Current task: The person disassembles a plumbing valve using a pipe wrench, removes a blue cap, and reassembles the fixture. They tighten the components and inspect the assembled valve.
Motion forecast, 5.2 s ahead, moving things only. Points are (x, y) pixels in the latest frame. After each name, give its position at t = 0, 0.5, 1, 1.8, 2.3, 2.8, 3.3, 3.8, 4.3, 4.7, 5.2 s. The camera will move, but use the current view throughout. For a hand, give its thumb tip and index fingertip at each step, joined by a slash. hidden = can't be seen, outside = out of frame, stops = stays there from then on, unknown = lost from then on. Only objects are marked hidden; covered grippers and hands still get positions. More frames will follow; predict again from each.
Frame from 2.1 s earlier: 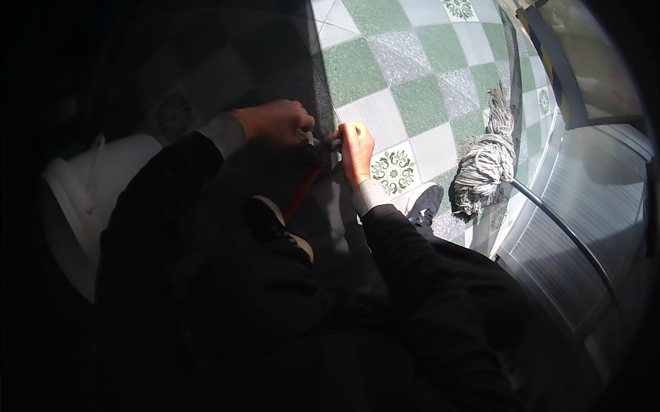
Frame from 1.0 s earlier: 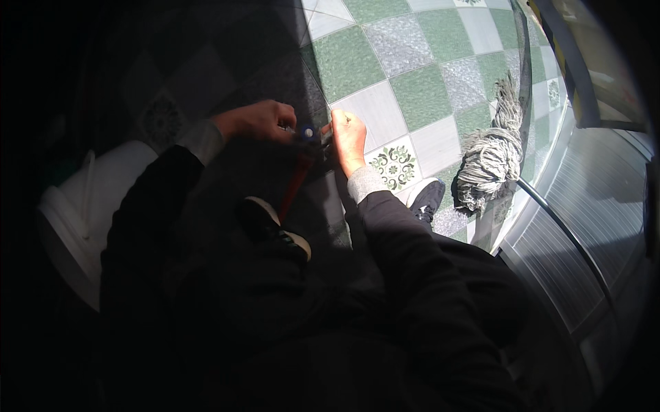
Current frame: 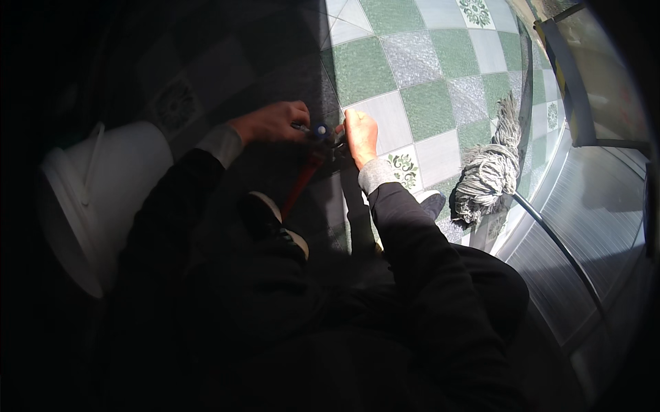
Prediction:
left hand: (306, 143)/(305, 130) (313, 148)/(297, 134) (313, 140)/(295, 126) (311, 140)/(293, 128) (299, 141)/(292, 129) (300, 134)/(304, 127) (296, 133)/(310, 116) (305, 136)/(305, 130) (316, 140)/(316, 139) (317, 142)/(316, 143) (306, 128)/(309, 132)
right hand: (348, 111)/(341, 128) (347, 111)/(345, 111) (348, 106)/(353, 104) (346, 106)/(341, 111) (343, 108)/(340, 112) (345, 133)/(340, 140) (333, 146)/(334, 150) (338, 148)/(339, 148) (337, 150)/(334, 154) (346, 149)/(344, 155) (343, 144)/(342, 149)

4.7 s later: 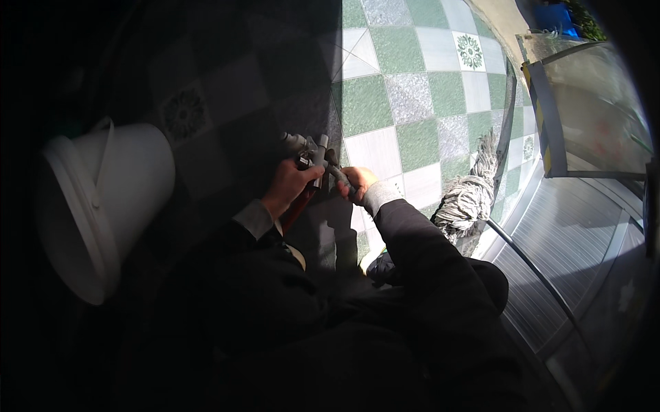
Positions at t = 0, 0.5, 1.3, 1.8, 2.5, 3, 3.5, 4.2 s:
left hand: (322, 168)/(320, 169) (312, 154)/(313, 157) (326, 165)/(321, 163) (323, 166)/(319, 165) (323, 167)/(321, 170) (318, 164)/(315, 166) (320, 161)/(317, 168) (321, 168)/(319, 166)
right hand: (337, 173)/(335, 178) (336, 169)/(335, 174) (332, 172)/(332, 178) (338, 167)/(332, 184) (330, 172)/(331, 180) (337, 169)/(328, 183) (336, 174)/(327, 189) (342, 185)/(335, 196)

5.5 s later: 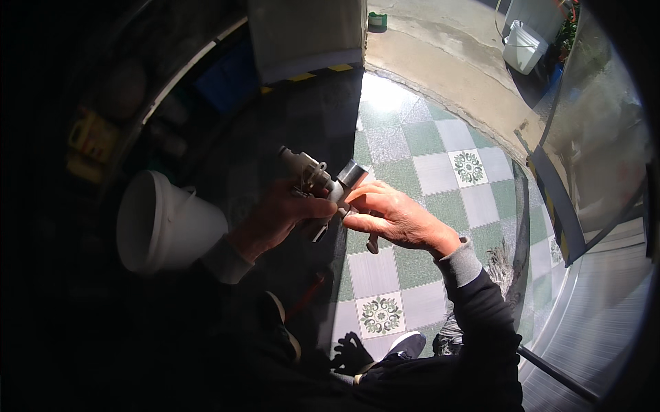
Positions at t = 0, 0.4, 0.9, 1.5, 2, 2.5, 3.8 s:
metal valve and faucet assembly with blue-capped knobs: (333, 193) (350, 215) (347, 227) (356, 226) (353, 231) (351, 235) (340, 266)
left hand: (331, 207)/(328, 195) (353, 226)/(345, 219) (341, 236)/(338, 226) (350, 234)/(346, 223) (355, 237)/(351, 234) (350, 239)/(351, 238) (344, 274)/(346, 261)
right hand: (348, 216)/(351, 214) (355, 237)/(364, 221) (375, 250)/(370, 235) (388, 246)/(362, 235) (380, 255)/(366, 235) (377, 264)/(370, 235) (369, 277)/(356, 261)

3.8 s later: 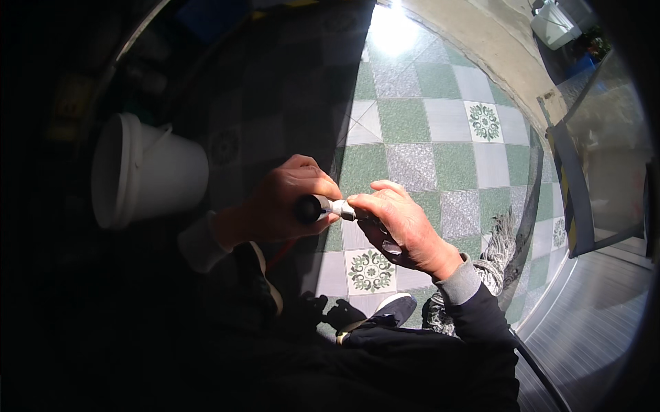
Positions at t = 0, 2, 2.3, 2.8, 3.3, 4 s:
left hand: (332, 220)/(336, 203) (330, 207)/(325, 207) (330, 205)/(325, 208) (325, 214)/(321, 217) (320, 208)/(316, 209) (319, 222)/(317, 216)
right hand: (364, 225)/(349, 203) (362, 156)/(354, 163) (373, 158)/(352, 163) (339, 193)/(349, 181) (358, 198)/(351, 184) (363, 238)/(350, 200)

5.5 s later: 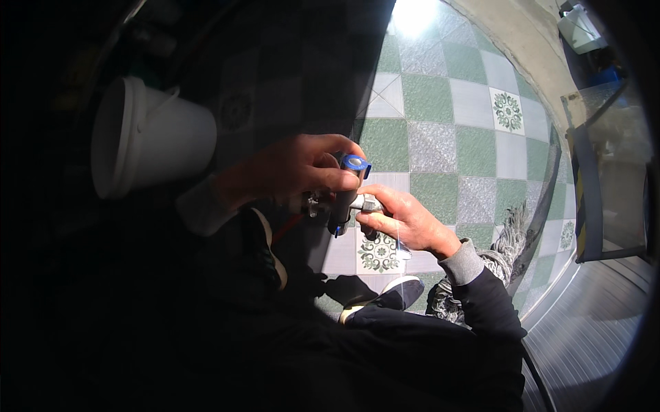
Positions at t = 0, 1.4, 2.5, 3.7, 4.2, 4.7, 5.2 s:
metal valve and faucet assembly with blue-capped knobs: (349, 199) (355, 207) (353, 207) (364, 208) (365, 214) (342, 208) (340, 204)
left hand: (350, 187)/(354, 171) (337, 220)/(357, 201) (343, 217)/(344, 199) (347, 216)/(346, 194) (350, 216)/(343, 202) (339, 224)/(337, 204) (338, 213)/(332, 197)
right hand: (361, 219)/(353, 199) (362, 218)/(362, 203) (360, 226)/(355, 209) (364, 225)/(350, 223) (365, 225)/(347, 225) (371, 224)/(363, 195) (377, 187)/(372, 185)

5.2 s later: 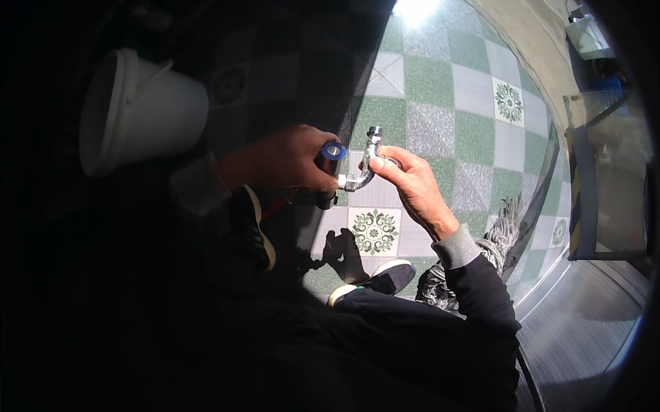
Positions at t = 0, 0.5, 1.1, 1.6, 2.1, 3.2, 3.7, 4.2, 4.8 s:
metal valve and faucet assembly with blue-capped knobs: (336, 179) (349, 162) (342, 139) (350, 154) (362, 167) (308, 143) (321, 136) (320, 141) (330, 161)
left hand: (334, 189)/(328, 171) (334, 166)/(329, 152) (336, 159)/(337, 139) (342, 163)/(357, 145) (335, 185)/(341, 173) (308, 157)/(307, 144) (313, 151)/(318, 131) (319, 158)/(322, 142) (327, 173)/(330, 161)
right hand: (376, 164)/(369, 162) (394, 146)/(375, 144) (381, 167)/(381, 155) (399, 142)/(378, 151) (404, 171)/(400, 115) (351, 172)/(339, 146) (384, 125)/(364, 137) (360, 155)/(360, 122) (349, 161)/(347, 176)

